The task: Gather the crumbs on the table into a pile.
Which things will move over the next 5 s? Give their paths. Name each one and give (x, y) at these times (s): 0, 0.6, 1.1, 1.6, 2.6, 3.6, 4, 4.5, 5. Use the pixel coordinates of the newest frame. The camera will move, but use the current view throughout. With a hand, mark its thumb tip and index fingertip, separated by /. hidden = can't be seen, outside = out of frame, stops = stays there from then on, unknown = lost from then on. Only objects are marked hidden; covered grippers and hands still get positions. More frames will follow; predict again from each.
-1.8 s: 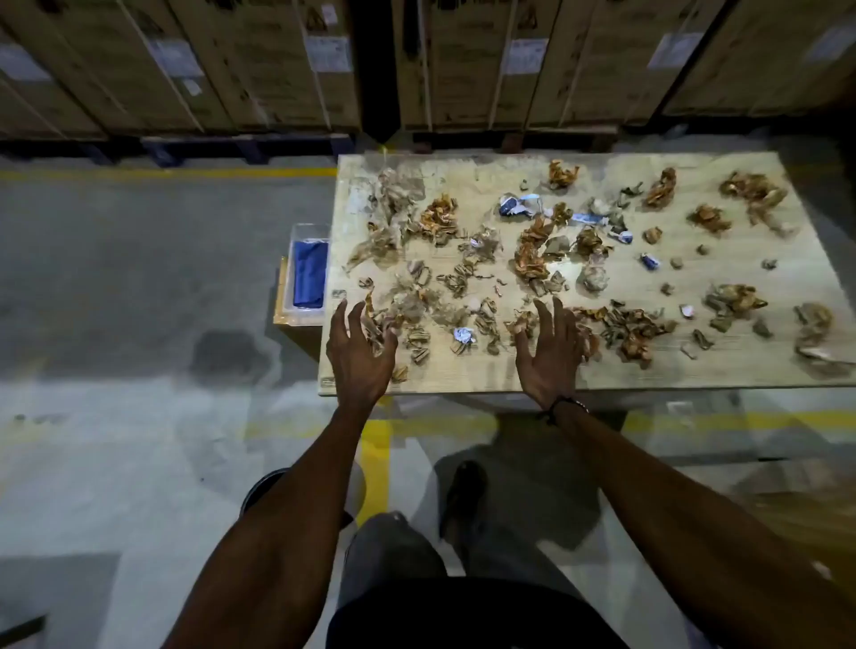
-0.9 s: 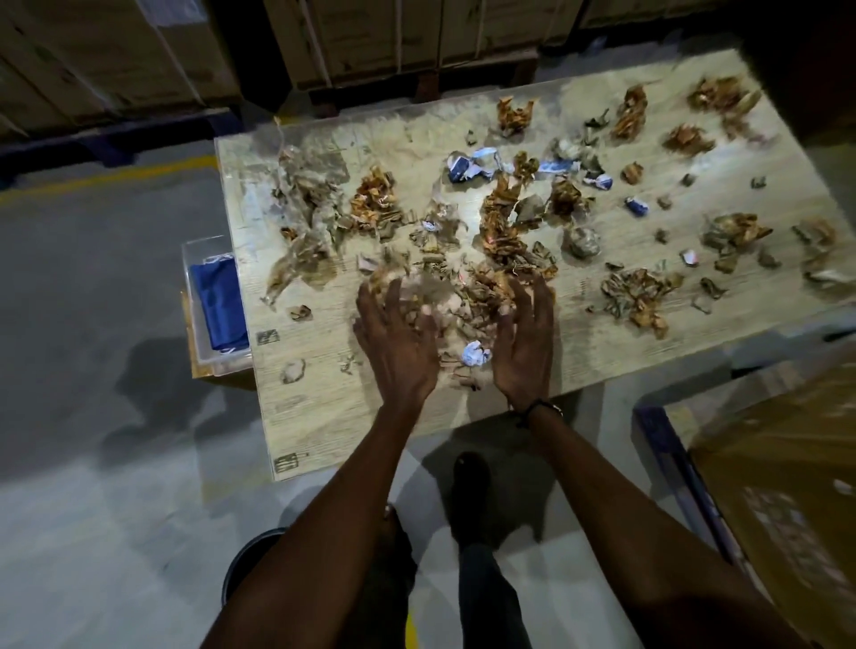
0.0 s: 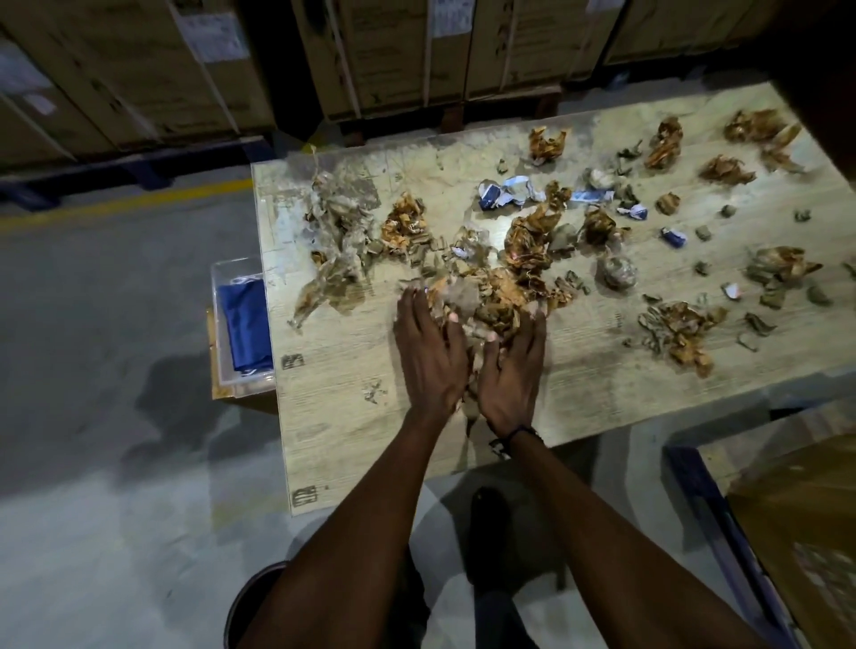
heap of crumpled paper and tape scraps: (468, 281) (447, 285) (458, 282) (477, 272) (485, 266) (494, 249) (507, 246) (515, 249) (537, 232)
left hand: (448, 315)/(419, 291) (373, 263)/(354, 242) (364, 311)/(350, 287) (449, 297)/(415, 272) (459, 328)/(423, 298) (433, 219)/(427, 201) (468, 248)/(454, 217) (449, 286)/(432, 258) (530, 272)/(497, 244)
right hand: (498, 335)/(525, 314) (482, 325)/(520, 302) (491, 327)/(522, 302) (495, 324)/(521, 301) (521, 323)/(555, 302) (498, 301)/(544, 284) (503, 304)/(544, 285) (523, 303)/(553, 289) (562, 296)/(584, 277)

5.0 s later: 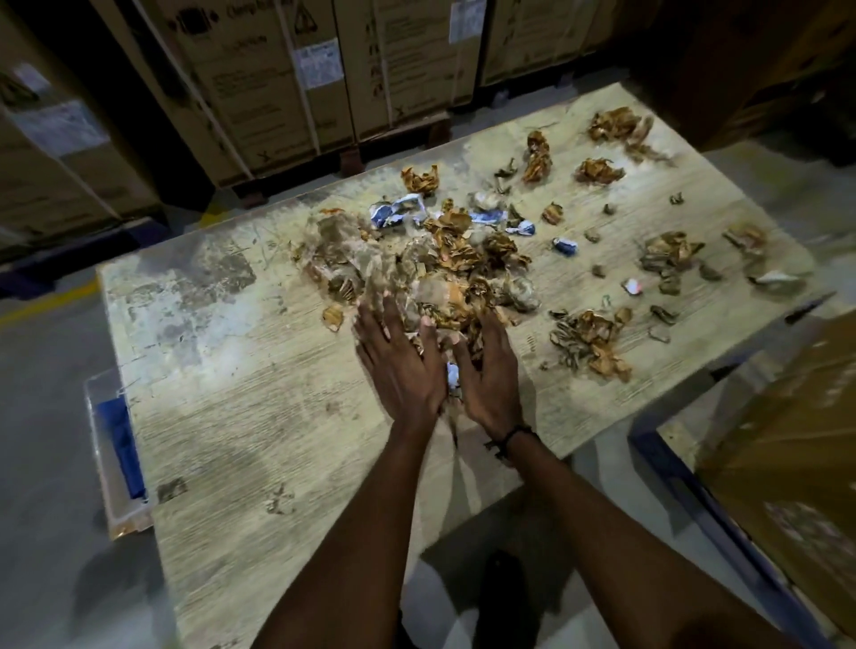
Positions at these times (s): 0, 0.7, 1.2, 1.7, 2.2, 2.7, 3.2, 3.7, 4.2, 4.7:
heap of crumpled paper and tape scraps: (421, 274) (433, 277) (424, 278) (424, 276) (425, 277) (437, 282) (433, 284) (431, 282) (435, 289) (459, 289)
cluster of brown and grey scraps: (590, 341) (546, 317) (514, 333) hidden hidden hidden hidden hidden hidden hidden
left hand: (422, 319)/(383, 296) (436, 334)/(399, 310) (436, 333)/(393, 310) (433, 333)/(387, 308) (431, 339)/(405, 311) (396, 280)/(359, 257) (337, 212)/(319, 202) (342, 192)/(333, 188) (358, 205)/(357, 193) (396, 269)/(387, 243)
right hand: (461, 337)/(482, 310) (540, 320)/(559, 301) (543, 293)/(570, 281) (490, 317)/(520, 291) (489, 318)/(506, 289) (479, 317)/(507, 287) (474, 320)/(509, 286) (477, 316)/(509, 287) (479, 318)/(511, 288) (493, 313)/(517, 284)

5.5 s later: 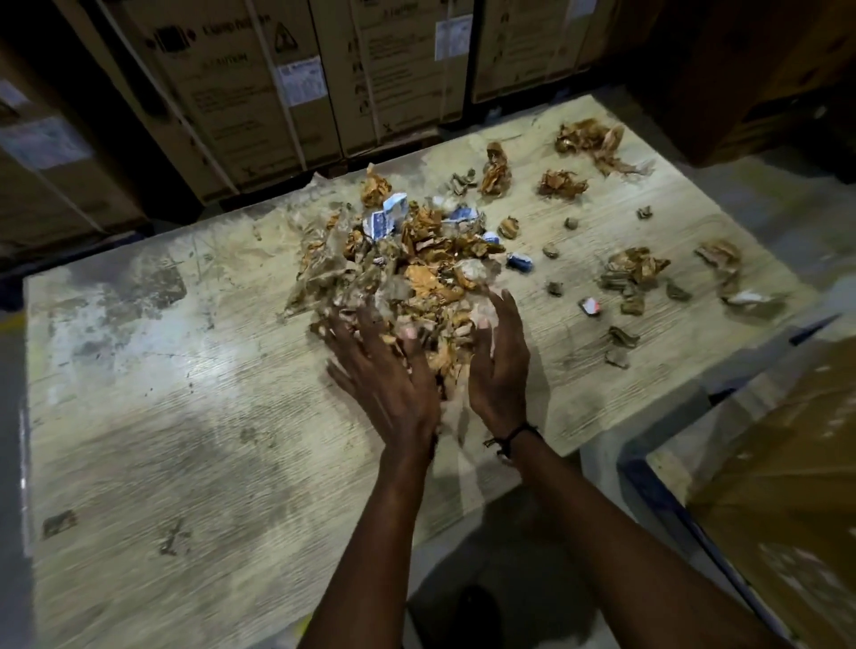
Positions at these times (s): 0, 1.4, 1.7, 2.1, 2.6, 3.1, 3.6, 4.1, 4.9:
olive-brown crumpled tape wad: (633, 269) (508, 268) (510, 270) (510, 270) (510, 270) (510, 270) (510, 270) hidden hidden
twisted tape strip with white end: (729, 274) (729, 274) (729, 274) (729, 274) (731, 256) (656, 238) (560, 262) (525, 268) hidden
left hand: (407, 328)/(361, 305) (496, 317)/(489, 281) (496, 317)/(486, 282) (496, 316)/(486, 276) (503, 320)/(483, 283) (509, 322)/(485, 279) (508, 319)/(486, 276) (516, 325)/(491, 277) (344, 255)/(311, 245)
right hand: (485, 318)/(492, 292) (529, 276)/(527, 247) (579, 274)/(597, 252) (560, 264)/(558, 238) (740, 269)/(747, 252) (658, 262)/(669, 247) (630, 202)/(646, 195) (538, 240)/(542, 219) (490, 258)/(503, 230)

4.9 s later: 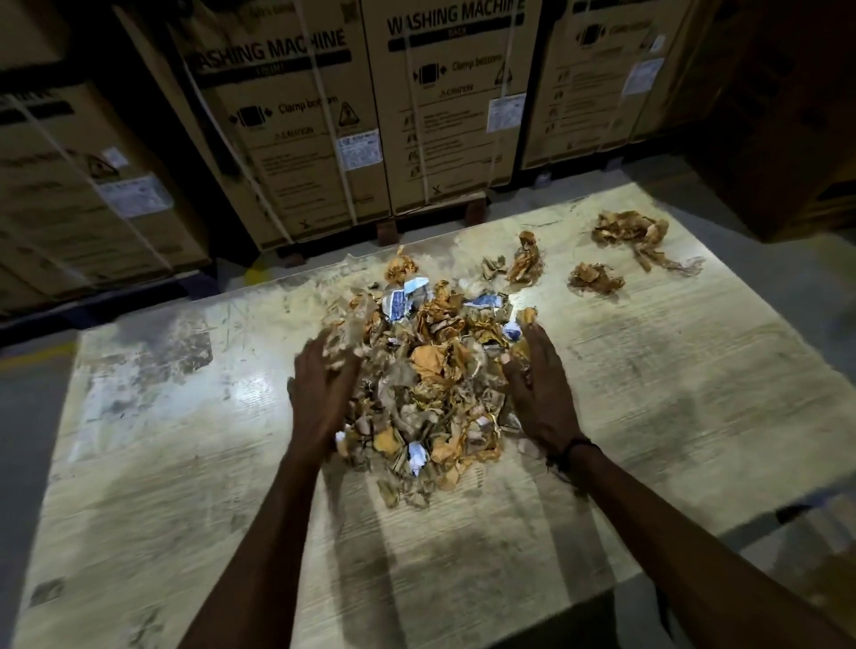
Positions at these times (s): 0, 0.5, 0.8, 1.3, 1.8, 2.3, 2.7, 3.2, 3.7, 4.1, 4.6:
heap of crumpled paper and tape scraps: (425, 375) (439, 384) (443, 389) (447, 385) (451, 378) (453, 380) (452, 385) (458, 369) stops
large brown crumpled paper with tail: (633, 233) (633, 233) (633, 233) (633, 233) (633, 233) (633, 233) (633, 233) (633, 233) (628, 231) (609, 238) (561, 263)
left hand: (357, 347)/(330, 328) (381, 345)/(353, 327) (335, 289)/(311, 281) (366, 259)/(363, 251) (434, 261)/(444, 266) (448, 258)/(447, 277) (470, 269)/(475, 270) (532, 239)/(526, 240) (570, 234)/(561, 230) (609, 239)/(612, 213) (559, 265)/(567, 257)
right hand: (509, 358)/(527, 326) (503, 340)/(513, 313) (512, 280)/(518, 258) (489, 260)/(485, 251) (477, 258)/(462, 258) (494, 261)/(477, 264) (521, 274)/(502, 264) (580, 254)/(569, 244) (661, 234)/(660, 221) (639, 223)/(637, 207) (588, 258)/(584, 246)

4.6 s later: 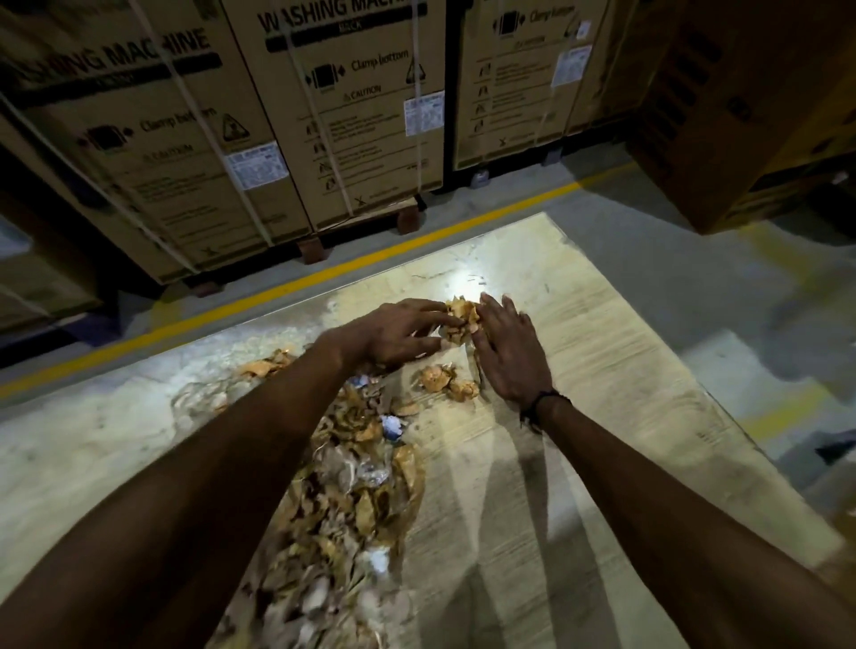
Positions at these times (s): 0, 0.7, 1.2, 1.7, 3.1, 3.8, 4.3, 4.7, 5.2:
heap of crumpled paper and tape scraps: (321, 488) (218, 585) outside (163, 644) outside (157, 632) outside outside (155, 625)
left hand: (442, 340)/(458, 321) (232, 391)/(243, 362) (169, 428)/(190, 390) (261, 454)/(253, 408) outside/(141, 574) (271, 572)/(250, 532) (192, 627)/(178, 558) outside (269, 605)/(218, 578)
right hand: (479, 327)/(480, 304) (388, 383)/(410, 349) (349, 412)/(377, 364) (314, 428)/(342, 385) (327, 534)/(373, 464) (294, 549)/(341, 503) (315, 544)/(364, 488) outside/(407, 574) (316, 574)/(373, 514)

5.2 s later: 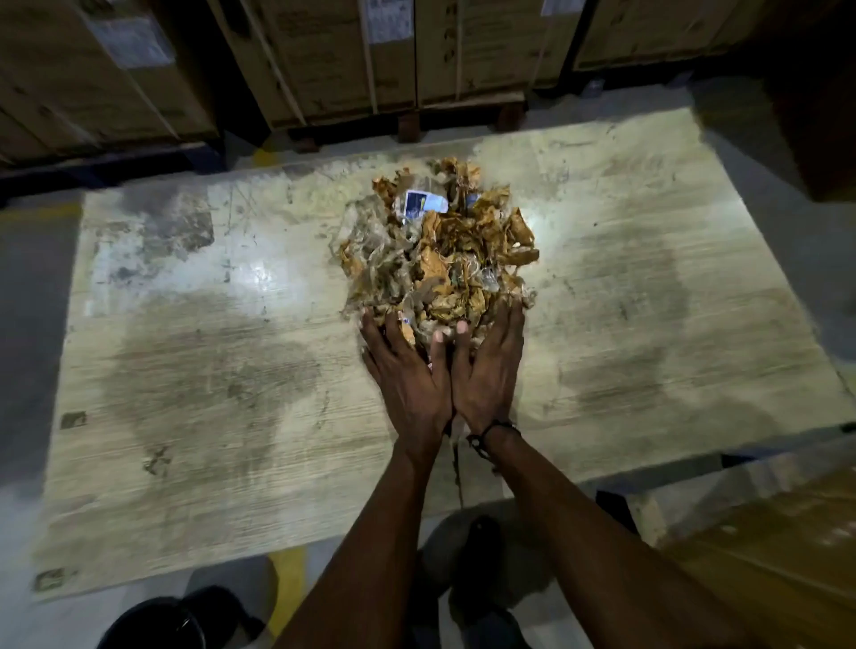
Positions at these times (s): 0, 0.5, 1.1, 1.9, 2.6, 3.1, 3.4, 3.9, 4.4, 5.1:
heap of crumpled paper and tape scraps: (439, 261) (441, 280) (435, 276) (439, 300) (438, 295) (437, 294) (437, 302) (434, 299) (431, 310) (427, 322)
left hand: (433, 331)/(391, 313) (381, 324)/(342, 304) (350, 245)/(321, 224) (409, 173)/(407, 163) (381, 185)/(386, 176) (385, 313)/(362, 285) (356, 369)/(328, 343) (442, 416)/(435, 387) (456, 427)/(446, 383) (456, 430)/(441, 388)
right hand: (464, 324)/(505, 301) (526, 299)/(537, 287) (515, 228)/(524, 219) (457, 166)/(464, 157) (493, 183)/(493, 179) (504, 292)/(529, 269) (544, 336)/(562, 315) (463, 398)/(457, 379) (468, 398)/(468, 367) (470, 401)/(465, 374)

